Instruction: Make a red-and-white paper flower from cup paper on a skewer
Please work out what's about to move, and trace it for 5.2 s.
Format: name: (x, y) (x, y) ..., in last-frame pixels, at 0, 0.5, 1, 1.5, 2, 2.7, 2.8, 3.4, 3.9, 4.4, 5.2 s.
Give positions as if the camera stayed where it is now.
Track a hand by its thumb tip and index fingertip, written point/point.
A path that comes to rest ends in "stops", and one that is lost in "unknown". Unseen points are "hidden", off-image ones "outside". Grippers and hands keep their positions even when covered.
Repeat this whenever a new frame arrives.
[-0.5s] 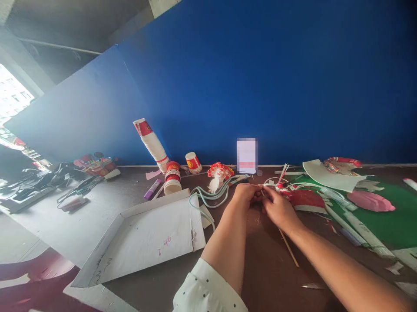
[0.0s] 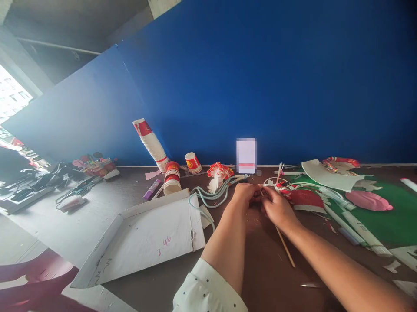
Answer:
right hand: (263, 196)/(255, 189) (261, 197)/(255, 189) (258, 196)/(259, 188) (260, 198)/(261, 188) (261, 197)/(262, 187) (261, 196)/(257, 186) (260, 196)/(256, 186) (261, 199)/(256, 198) (261, 200)/(255, 193) (260, 200)/(254, 194) (259, 196)/(256, 188)

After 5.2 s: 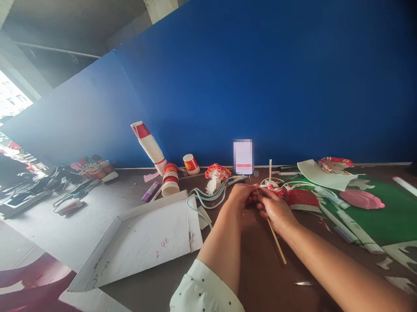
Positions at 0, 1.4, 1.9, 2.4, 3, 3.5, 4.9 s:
right hand: (256, 197)/(253, 188) (258, 197)/(252, 190) (257, 197)/(254, 186) (254, 197)/(252, 189) (254, 193)/(253, 186) (257, 195)/(255, 187) (260, 196)/(255, 197)

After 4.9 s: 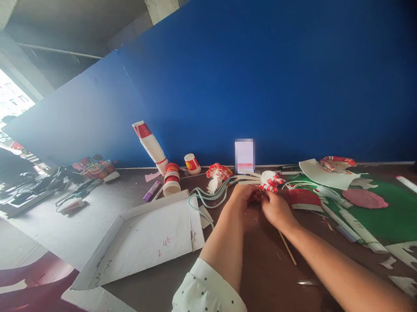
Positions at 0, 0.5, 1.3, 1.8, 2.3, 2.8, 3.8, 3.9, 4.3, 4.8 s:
wooden skewer: (279, 230) (276, 226) (276, 225) (276, 224) (276, 225) (277, 226) (278, 220) (278, 220) (268, 228) (276, 223)
left hand: (261, 189)/(260, 187) (261, 185)/(259, 185) (262, 183)/(257, 183) (261, 183)/(258, 183) (260, 184)/(258, 183) (262, 185)/(258, 185) (250, 182)/(249, 184) (250, 182)/(249, 184) (250, 181)/(250, 182) (256, 180)/(256, 184)
right hand: (262, 195)/(257, 197) (259, 194)/(257, 194) (257, 193)/(257, 189) (258, 194)/(258, 190) (258, 193)/(257, 190) (257, 194)/(257, 190) (264, 191)/(266, 187) (264, 190)/(265, 186) (253, 197)/(250, 190) (259, 191)/(258, 184)

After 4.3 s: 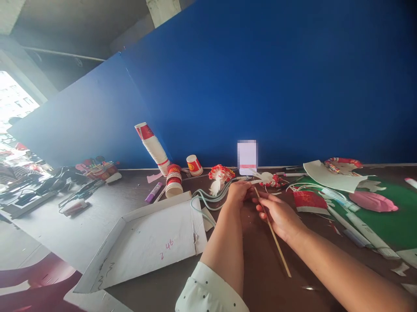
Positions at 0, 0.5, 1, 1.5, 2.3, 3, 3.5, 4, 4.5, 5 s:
wooden skewer: (272, 231) (280, 226) (283, 222) (283, 222) (285, 224) (286, 226) (289, 230) (287, 232) stops
red-and-white paper cup flower: (269, 180) (273, 182) (274, 182) (278, 183) (282, 182) (286, 177) (258, 191) (256, 194) (265, 188) (262, 189)
left hand: (254, 182)/(253, 184) (259, 182)/(259, 185) (262, 184)/(263, 186) (262, 183)/(261, 187) (263, 182)/(260, 187) (264, 183)/(261, 185) (263, 184)/(260, 188) (260, 185)/(258, 189) (262, 187)/(259, 188) (263, 185)/(258, 185)
right hand: (256, 199)/(254, 192) (263, 193)/(261, 186) (264, 190)/(263, 182) (263, 189)/(260, 182) (260, 189)/(259, 182) (262, 190)/(259, 181) (263, 193)/(259, 187) (263, 196)/(258, 187) (264, 198)/(265, 192) (265, 200)/(263, 194)

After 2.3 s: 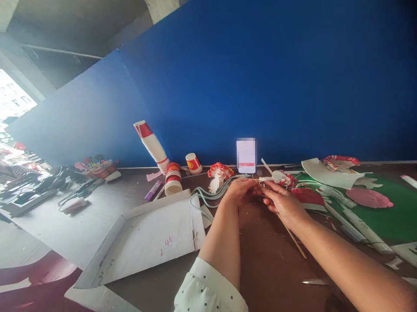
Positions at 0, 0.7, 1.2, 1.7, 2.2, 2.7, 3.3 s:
red-and-white paper cup flower: (281, 179) (285, 174) (257, 189) (255, 191) (264, 186) stops
left hand: (262, 179)/(258, 184) (262, 180)/(259, 182) (262, 182)/(258, 185) (259, 182)/(257, 187) (260, 184)/(257, 185) (261, 183)/(257, 183) (260, 188)/(258, 186)
right hand: (259, 186)/(258, 179) (260, 188)/(258, 179) (262, 190)/(258, 185) (261, 193)/(257, 185) (263, 196)/(263, 189) (263, 197)/(261, 192) (260, 194)/(259, 190)

